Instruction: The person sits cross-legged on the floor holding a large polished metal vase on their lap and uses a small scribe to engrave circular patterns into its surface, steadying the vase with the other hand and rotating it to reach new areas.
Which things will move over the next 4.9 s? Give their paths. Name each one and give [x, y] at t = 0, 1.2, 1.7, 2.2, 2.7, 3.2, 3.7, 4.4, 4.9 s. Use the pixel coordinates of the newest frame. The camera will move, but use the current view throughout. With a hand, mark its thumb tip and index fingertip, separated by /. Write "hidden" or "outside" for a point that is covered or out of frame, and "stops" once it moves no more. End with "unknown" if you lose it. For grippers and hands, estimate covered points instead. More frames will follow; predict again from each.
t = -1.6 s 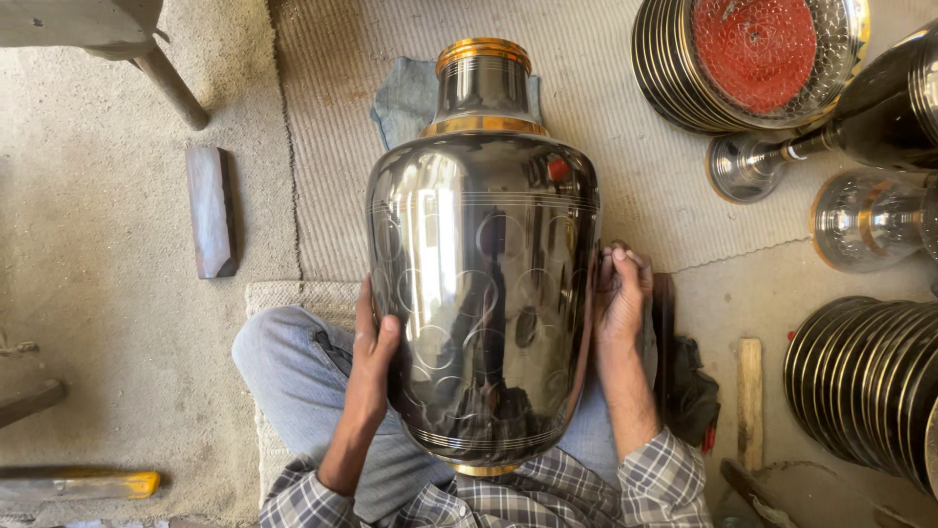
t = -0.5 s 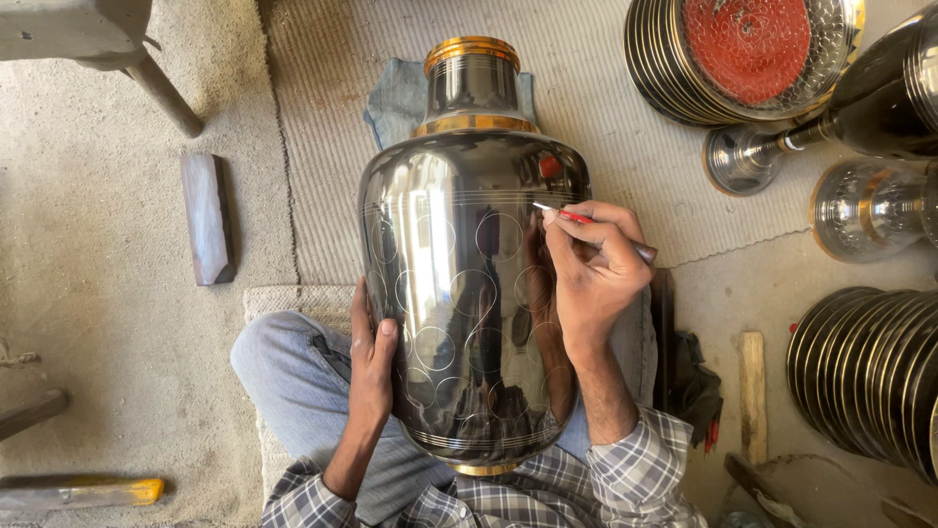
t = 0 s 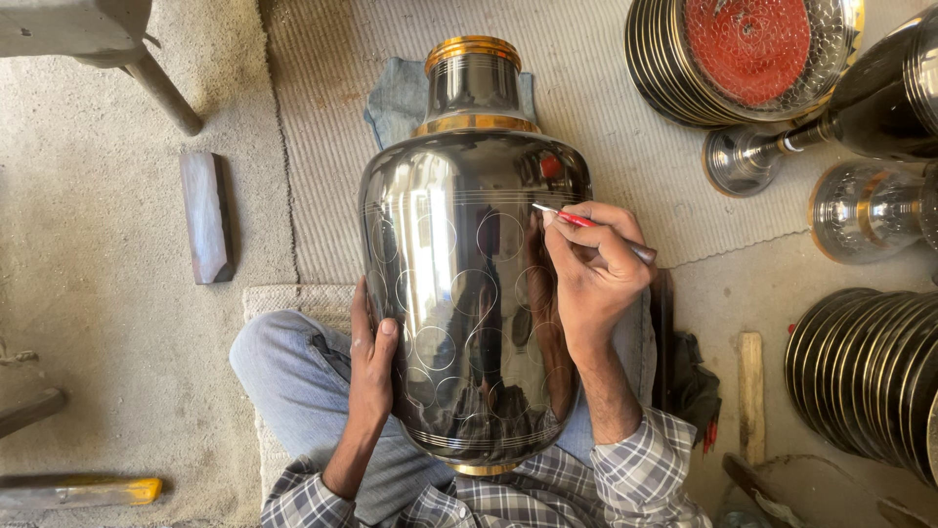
small red and metal scribe: [592, 227] [591, 243] [623, 263] [627, 262] [587, 232] [584, 225] [582, 227] [578, 240] [600, 246]
left hand: [387, 321]/[363, 276] [388, 318]/[365, 275] [362, 295]/[382, 261] [383, 317]/[364, 275] [383, 314]/[364, 274] [381, 315]/[364, 273] [383, 315]/[364, 272] [383, 316]/[365, 275] [380, 305]/[366, 263]
right hand: [548, 220]/[556, 226] [549, 242]/[561, 251] [604, 251]/[620, 254] [613, 232]/[628, 234] [543, 224]/[556, 233] [540, 217]/[547, 224] [539, 219]/[548, 225] [531, 233]/[541, 242] [566, 247]/[579, 253]

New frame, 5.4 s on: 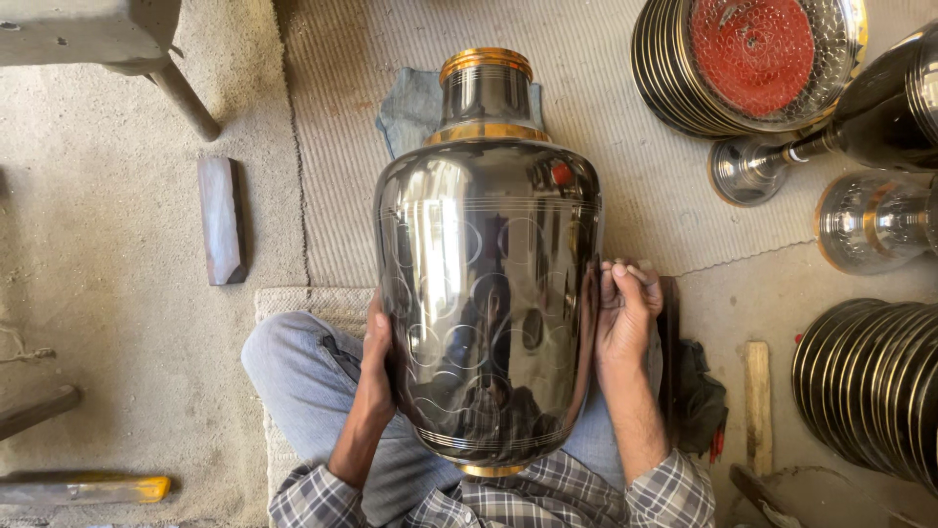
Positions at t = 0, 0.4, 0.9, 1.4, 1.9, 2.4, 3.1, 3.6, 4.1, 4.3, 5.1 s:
small red and metal scribe: [636, 271] [637, 268] [585, 231] [587, 230] [584, 233] [579, 242] [604, 250] [634, 273] [636, 271] [611, 248] [578, 232]
left hand: [381, 307]/[390, 271] [393, 320]/[374, 286] [396, 320]/[376, 285] [398, 318]/[378, 282] [396, 320]/[378, 283] [396, 321]/[378, 285] [385, 306]/[382, 269] [379, 308]/[391, 272] [404, 331]/[373, 292] stops
right hand: [619, 253]/[635, 254] [617, 252]/[631, 254] [541, 223]/[551, 229] [541, 222]/[552, 229] [537, 226]/[548, 235] [533, 234]/[545, 245] [570, 254]/[582, 260] [616, 260]/[631, 260] [618, 253]/[633, 251] [581, 246]/[592, 250] [534, 224]/[544, 231]

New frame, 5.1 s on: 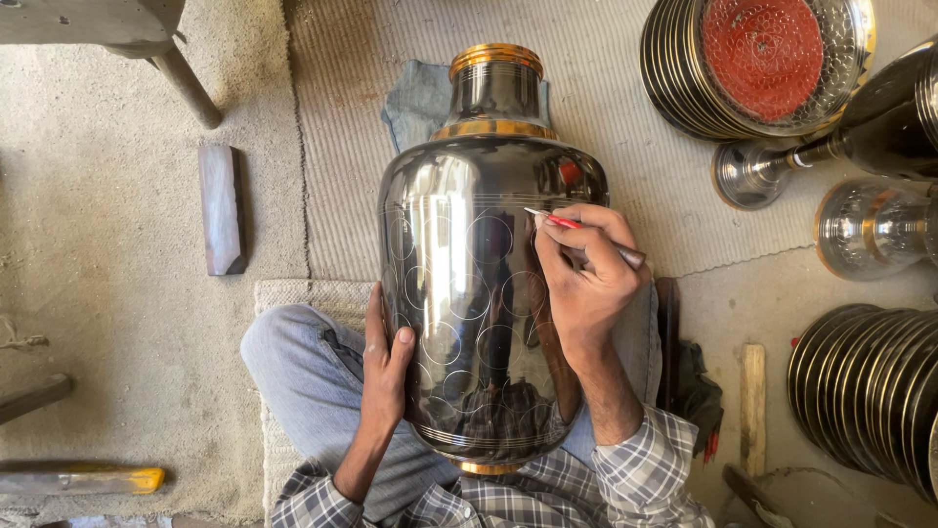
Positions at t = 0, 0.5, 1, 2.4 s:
small red and metal scribe: [585, 232] [582, 235] [576, 240] [631, 265]
left hand: [408, 328]/[377, 286] [407, 329]/[377, 286] [416, 328]/[386, 305] [372, 300]/[409, 276]
right hand: [541, 222]/[551, 230] [536, 223]/[546, 233] [530, 229]/[542, 238] [611, 262]/[628, 263]

